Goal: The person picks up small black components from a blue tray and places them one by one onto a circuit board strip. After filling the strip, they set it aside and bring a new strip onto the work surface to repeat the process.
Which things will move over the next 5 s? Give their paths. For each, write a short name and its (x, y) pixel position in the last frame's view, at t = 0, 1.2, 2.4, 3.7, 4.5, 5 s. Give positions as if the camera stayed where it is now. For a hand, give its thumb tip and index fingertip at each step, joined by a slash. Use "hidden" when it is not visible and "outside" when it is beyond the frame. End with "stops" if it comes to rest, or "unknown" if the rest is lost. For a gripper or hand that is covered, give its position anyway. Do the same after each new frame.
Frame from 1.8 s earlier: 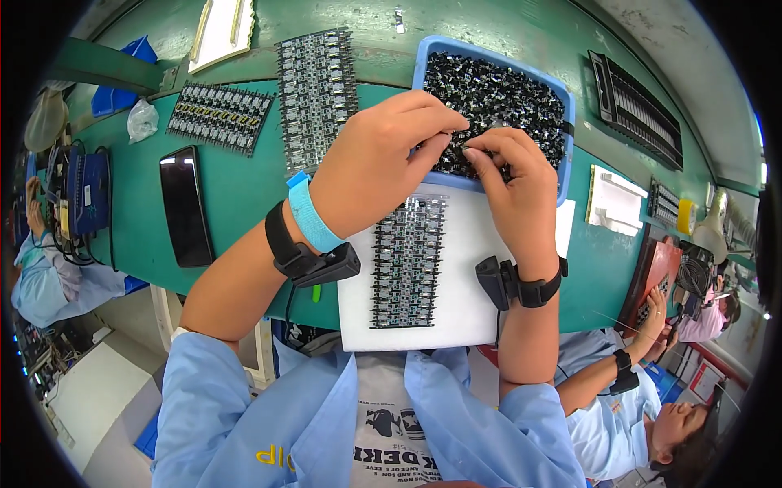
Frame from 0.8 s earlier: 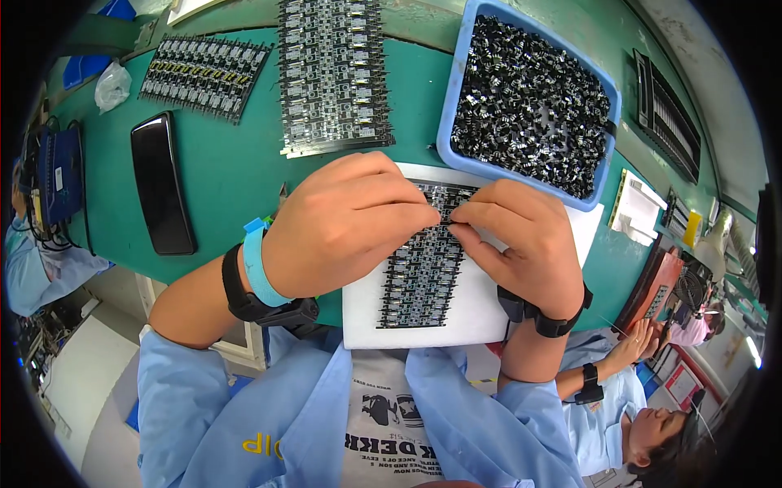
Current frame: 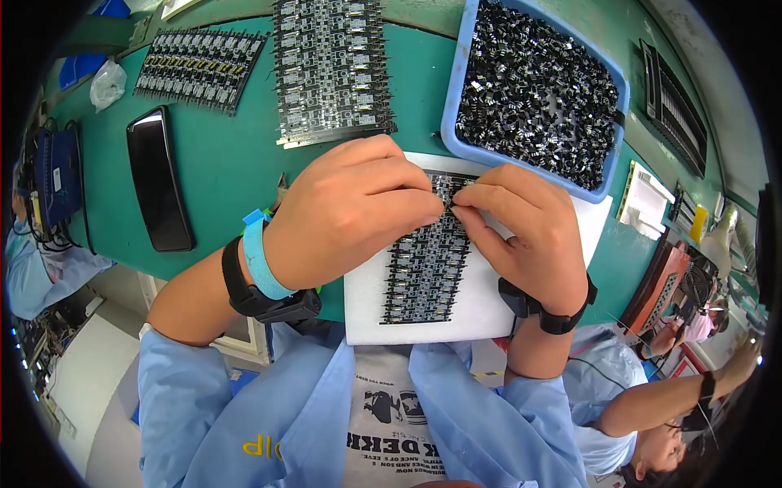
left hand: (417, 223)/(431, 206) (420, 219)/(430, 201) (416, 207)/(426, 195) (408, 209)/(419, 196) stops
right hand: (464, 212)/(465, 198) (462, 214)/(462, 201) (516, 146)/(520, 134) (512, 144)/(518, 134) (512, 141)/(519, 129) (520, 148)/(532, 134)

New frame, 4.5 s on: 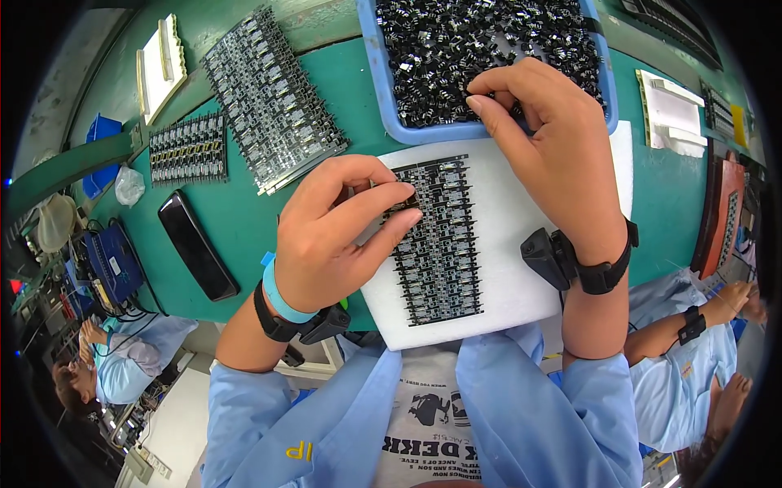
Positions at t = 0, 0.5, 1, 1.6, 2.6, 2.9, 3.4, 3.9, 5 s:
small black component: hidden (473, 87) (400, 198) (413, 196) (415, 200) (417, 200) hidden hidden hidden
left hand: (409, 213)/(402, 195) (403, 213)/(395, 195) (392, 208)/(389, 187) (402, 201)/(400, 185) (402, 208)/(404, 200) (402, 207)/(405, 198) (430, 163)/(430, 119) (416, 134)/(430, 111) (414, 137)/(427, 110)
right hand: (481, 103)/(482, 87) (480, 108)/(481, 88) (418, 209)/(414, 183) (449, 147)/(450, 126) (486, 97)/(488, 74) (487, 99)/(487, 75) (481, 87)/(477, 73) (490, 76)/(481, 59) (497, 76)/(492, 53)

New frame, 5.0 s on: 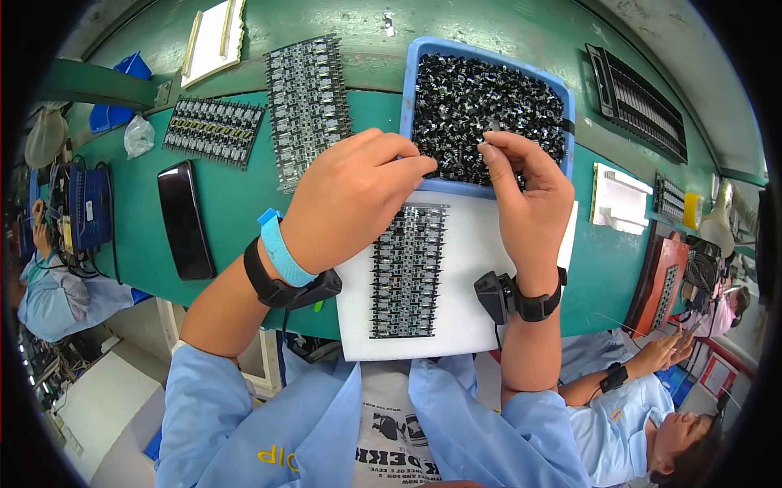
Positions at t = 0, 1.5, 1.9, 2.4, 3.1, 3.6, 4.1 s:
small black component: (481, 142) (430, 243) (426, 248) (425, 245) (424, 246) (414, 245) hidden
left hand: (411, 182)/(428, 165) (401, 262)/(419, 241) (397, 260)/(400, 245) (396, 257)/(398, 245) (393, 257)/(397, 244) (386, 254)/(392, 246) (383, 251)/(393, 241)
right hand: (485, 151)/(487, 133) (439, 250)/(432, 237) (439, 254)/(435, 238) (439, 252)/(435, 239) (437, 253)/(434, 241) (428, 253)/(426, 238) (472, 172)/(475, 155)

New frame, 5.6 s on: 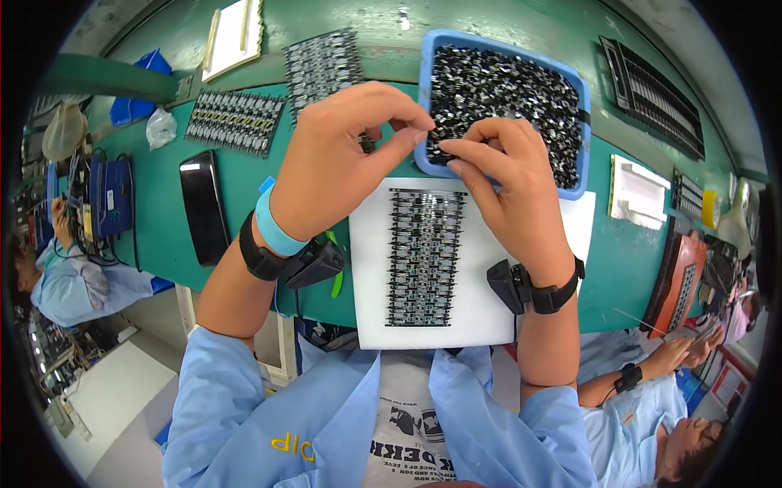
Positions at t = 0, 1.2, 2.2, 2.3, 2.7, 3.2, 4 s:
small black component: (445, 156) (453, 234) (442, 249) (441, 248) (441, 249) (441, 243) (437, 243)
left hand: (410, 136)/(423, 120) (396, 252)/(417, 236) (416, 267)/(418, 249) (416, 264)/(418, 249) (417, 260)/(425, 247) (412, 253)/(420, 240) (408, 251)/(418, 238)
right hand: (463, 167)/(457, 148) (463, 245)/(462, 229) (455, 257)/(451, 240) (454, 257)/(450, 240) (454, 257)/(452, 242) (449, 253)/(451, 238) (445, 252)/(448, 237)

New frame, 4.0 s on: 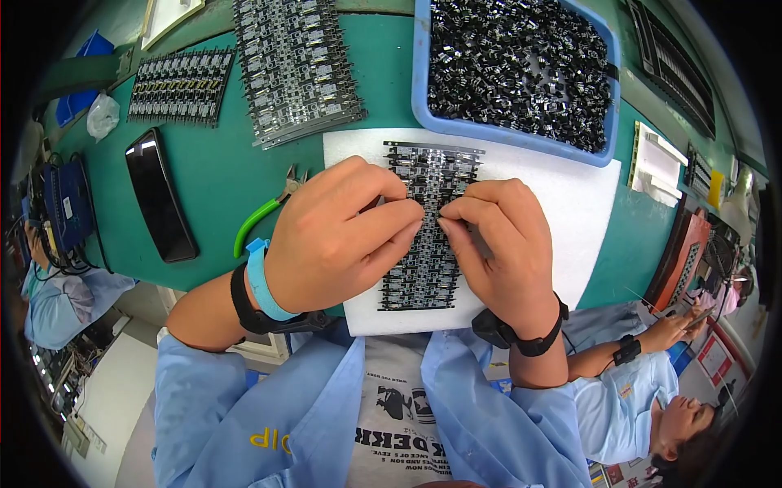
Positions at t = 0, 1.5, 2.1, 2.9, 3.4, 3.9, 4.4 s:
small black component: hidden hidden (508, 100) (446, 216) (445, 210) hidden hidden
left hand: (402, 225)/(415, 213) (403, 236)/(416, 226) (401, 235)/(420, 227) (402, 220)/(429, 199) (405, 223)/(434, 203) (391, 220)/(426, 200) (365, 230)/(408, 215)
right hand: (448, 225)/(452, 209) (513, 114)/(520, 94) (517, 116)/(524, 104) (462, 228)/(462, 214) (457, 221)/(454, 210) (487, 154)/(495, 146) (500, 129)/(510, 120)

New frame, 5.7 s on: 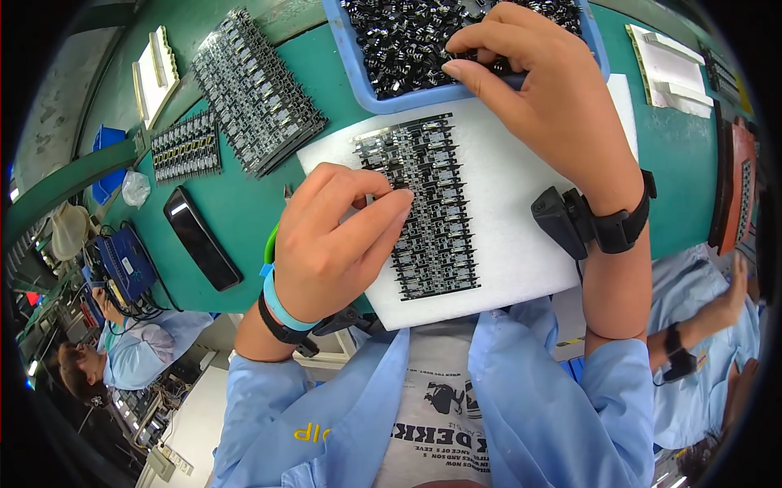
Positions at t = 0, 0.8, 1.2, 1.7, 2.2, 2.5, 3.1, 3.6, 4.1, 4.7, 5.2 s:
small black component: hidden (432, 64) (475, 36) hidden hidden hidden (470, 203) (456, 227) (454, 226) (454, 224) hidden
left hand: (393, 213)/(405, 196) (405, 71)/(405, 53) (408, 81)/(413, 64) (398, 212)/(411, 189) (404, 232)/(421, 216) (402, 234)/(426, 218) (421, 231)/(429, 211) (427, 236)/(439, 216) (416, 237)/(423, 222) stops
right hand: (461, 64)/(465, 54) (447, 72)/(452, 56) (474, 45)/(482, 33) (479, 81)/(467, 66) (485, 111)/(453, 107) (474, 110)/(446, 104) (486, 221)/(468, 200) (474, 232)/(463, 216) (468, 231)/(461, 218) (465, 234)/(461, 219) (520, 230)/(530, 193)

